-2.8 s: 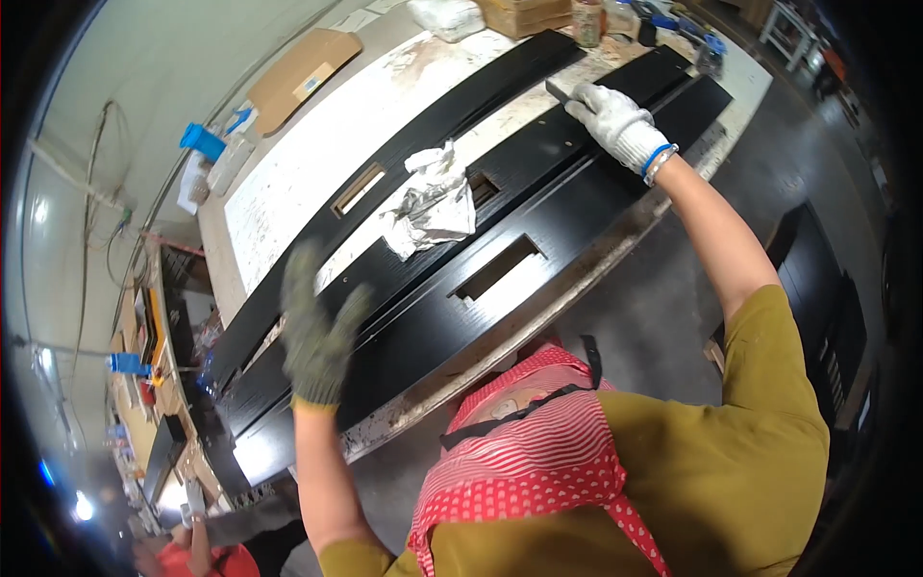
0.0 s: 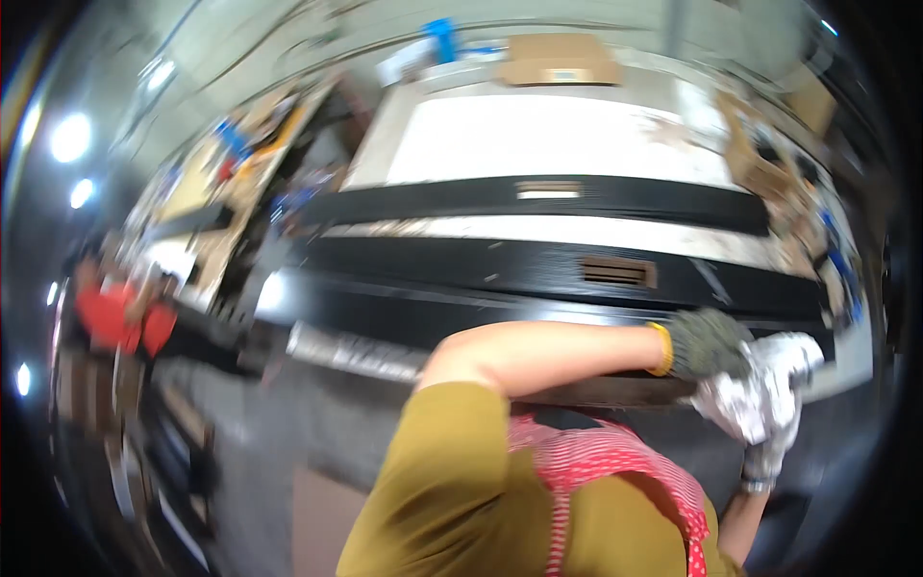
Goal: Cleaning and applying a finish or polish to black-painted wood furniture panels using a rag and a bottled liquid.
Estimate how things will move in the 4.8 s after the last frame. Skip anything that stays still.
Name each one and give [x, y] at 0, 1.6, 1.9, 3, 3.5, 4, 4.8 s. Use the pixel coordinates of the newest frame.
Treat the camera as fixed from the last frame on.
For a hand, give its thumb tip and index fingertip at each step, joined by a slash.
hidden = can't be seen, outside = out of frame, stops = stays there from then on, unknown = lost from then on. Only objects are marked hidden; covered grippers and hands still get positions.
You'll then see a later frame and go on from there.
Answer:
white rag: [753, 389] [798, 351] [801, 427] [681, 291] [790, 363] [797, 398] [784, 328]
plastic bottle with orange cap: [784, 208] [784, 208] [784, 208] [784, 208] [784, 208] [779, 204] [800, 283]
left hand: [731, 377]/[738, 358] [758, 302]/[795, 294] [738, 265]/[759, 240] [773, 233]/[762, 256] [794, 201]/[783, 192] [778, 216]/[777, 199] [784, 291]/[809, 261]
right hand: [789, 381]/[787, 365] [846, 378]/[850, 365] [865, 395]/[856, 400] [779, 324]/[795, 286] [828, 367]/[811, 349] [826, 403]/[816, 386] [829, 323]/[826, 315]

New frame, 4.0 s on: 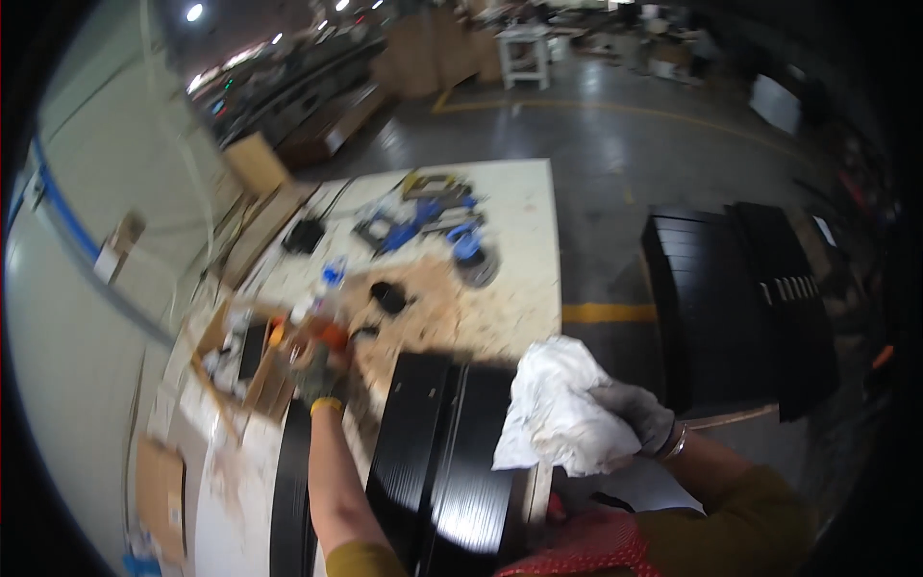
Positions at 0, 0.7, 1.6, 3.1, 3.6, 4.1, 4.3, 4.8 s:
white rag: [560, 408] [465, 425] [475, 450] [626, 391] [607, 352] [441, 398] [450, 464] [470, 365]
plastic bottle with orange cap: [306, 351] [393, 425] [360, 460] [301, 353] stops
long black wood panel with slot: [470, 498] [470, 498] [470, 498] [470, 498] [470, 498] outside outside outside
left hand: [320, 354]/[301, 344] [401, 453]/[363, 402] [364, 473]/[354, 424] [310, 340]/[277, 335] [289, 414]/[258, 396] outside outside outside
right hand: [588, 400]/[554, 394] [460, 410]/[452, 363] [479, 431]/[439, 415] [660, 356]/[620, 365] [637, 308]/[600, 318] [435, 408]/[406, 405] [464, 472]/[456, 448] [488, 409]/[486, 402]

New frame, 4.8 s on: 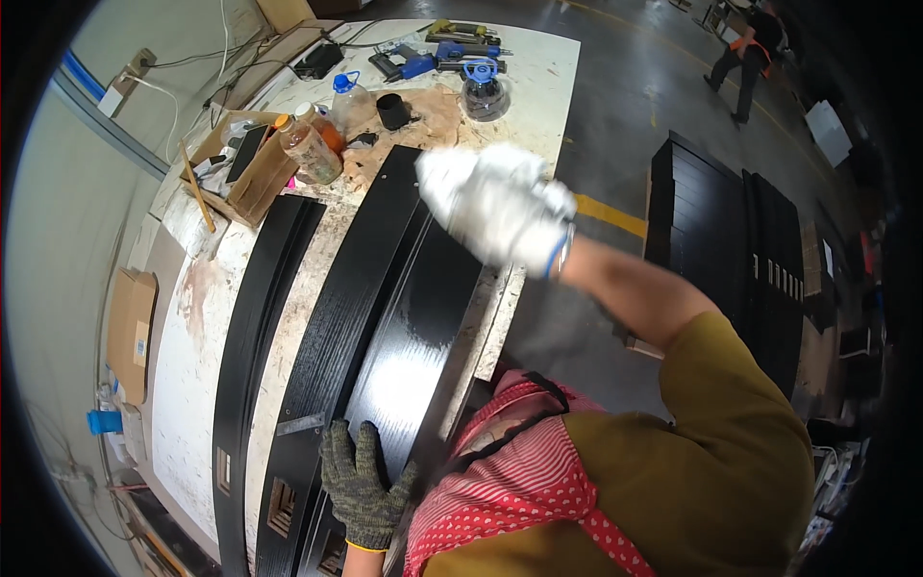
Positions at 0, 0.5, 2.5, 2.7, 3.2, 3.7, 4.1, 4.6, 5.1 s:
white rag: [469, 176] [488, 173] [440, 274] [438, 273] [435, 263] [527, 144] [504, 168] [539, 177] [540, 182]
long black wood panel with slot: [382, 418] [377, 414] [344, 508] [343, 506] [347, 504] [351, 495] stops
left hand: [411, 470]/[363, 428] [409, 465]/[367, 424] [378, 531]/[312, 505] [378, 533]/[313, 507] [380, 535]/[314, 509] [374, 537]/[308, 511] stops
right hand: [475, 223]/[475, 219] [479, 218]/[483, 200] [398, 323]/[411, 313] [405, 347]/[428, 337] [386, 330]/[407, 319] [465, 178]/[477, 177] [474, 172]/[471, 156] [506, 154]/[506, 145] [501, 154]/[505, 149]

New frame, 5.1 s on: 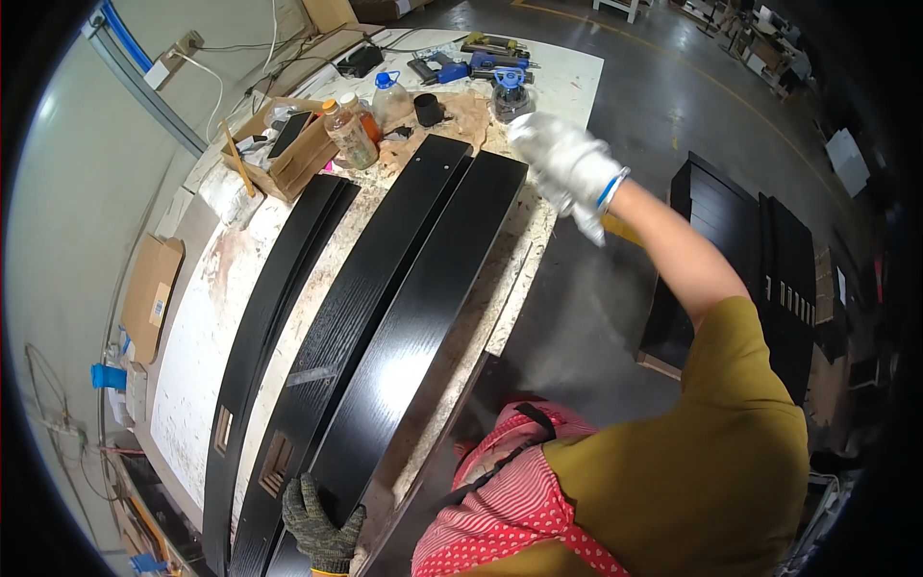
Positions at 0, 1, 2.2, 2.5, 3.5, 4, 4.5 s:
white rag: [555, 170] [482, 214] [397, 356] [433, 315] [432, 367] [335, 484] [324, 498]
long black wood panel with slot: [346, 462] [346, 457] [338, 479] [340, 479] [336, 477] [314, 521] [305, 531]
left hand: [362, 513]/[303, 481] [366, 503]/[308, 465] [341, 548]/[293, 518] [341, 549]/[294, 521] outside/[271, 552] stops
right hand: [521, 143]/[525, 141] [456, 258]/[448, 241] [360, 389]/[371, 376] [381, 341]/[404, 331] [370, 382]/[384, 367] [319, 519]/[322, 499] [316, 519]/[324, 515]

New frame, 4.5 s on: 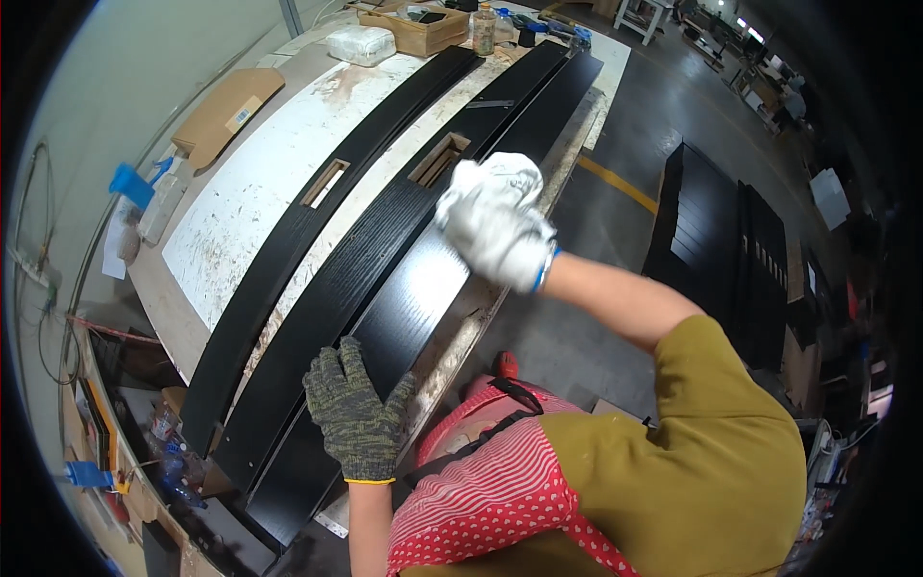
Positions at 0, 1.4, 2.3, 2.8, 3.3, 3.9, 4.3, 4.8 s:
white rag: [495, 183] [422, 297] [469, 207] [440, 242] [478, 205] [289, 398] [285, 386] [243, 438]
long black wood panel with slot: [440, 252] [458, 228] [393, 319] [361, 358] [398, 319] [436, 270] [425, 279] [395, 299]
left hand: [406, 378]/[344, 341] [354, 457]/[286, 425] [326, 498]/[258, 471] [328, 499]/[259, 473] [328, 495]/[260, 468] [249, 486]/[228, 478] [249, 491]/[243, 475] [261, 487]/[250, 465]
right hand: [457, 238]/[463, 238] [413, 370]/[413, 357] [415, 254]/[423, 245] [388, 282]/[401, 279] [407, 258]/[418, 255] [337, 470]/[339, 470] [338, 454]/[338, 449] [300, 485]/[299, 480]

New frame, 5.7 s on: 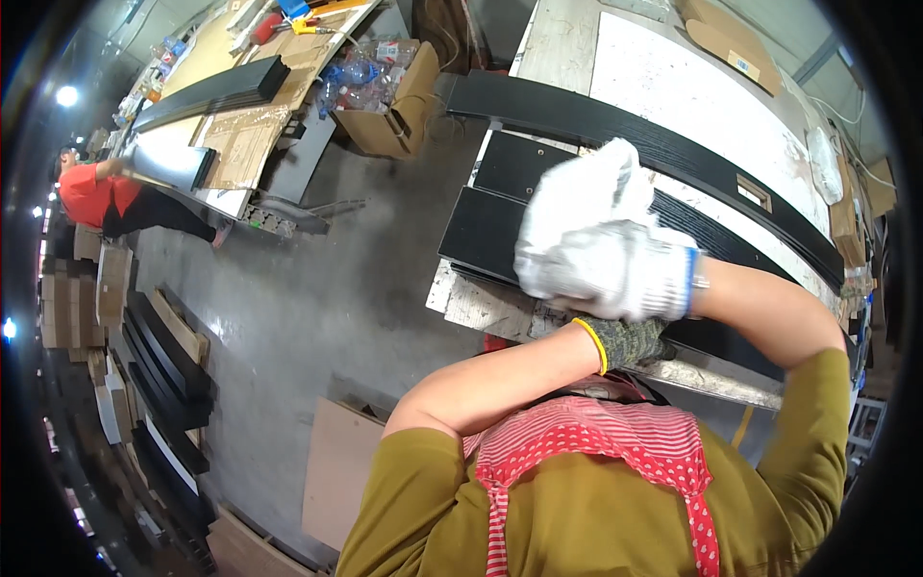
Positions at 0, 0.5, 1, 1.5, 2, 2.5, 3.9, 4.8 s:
white rag: [588, 199] [503, 168] [550, 151] [558, 163] [609, 182] [764, 316] [823, 418] [803, 368]
long black wood panel with slot: [707, 339] [818, 381] [805, 377] [782, 334] [790, 337] [792, 359] [787, 366] [769, 362]
left hand: [670, 343]/[677, 301] [688, 335]/[692, 309] [675, 346]/[689, 312] [579, 319]/[603, 300] [563, 315]/[583, 301] [542, 294]/[558, 282] [755, 388]/[766, 362] [752, 391]/[759, 356]
right hand: [559, 286]/[543, 267] [465, 265]/[452, 246] [481, 204]/[483, 195] [512, 215]/[495, 212] [557, 191]/[568, 198] [725, 318]/[721, 312] [840, 395]/[839, 392] [801, 342]/[801, 331]

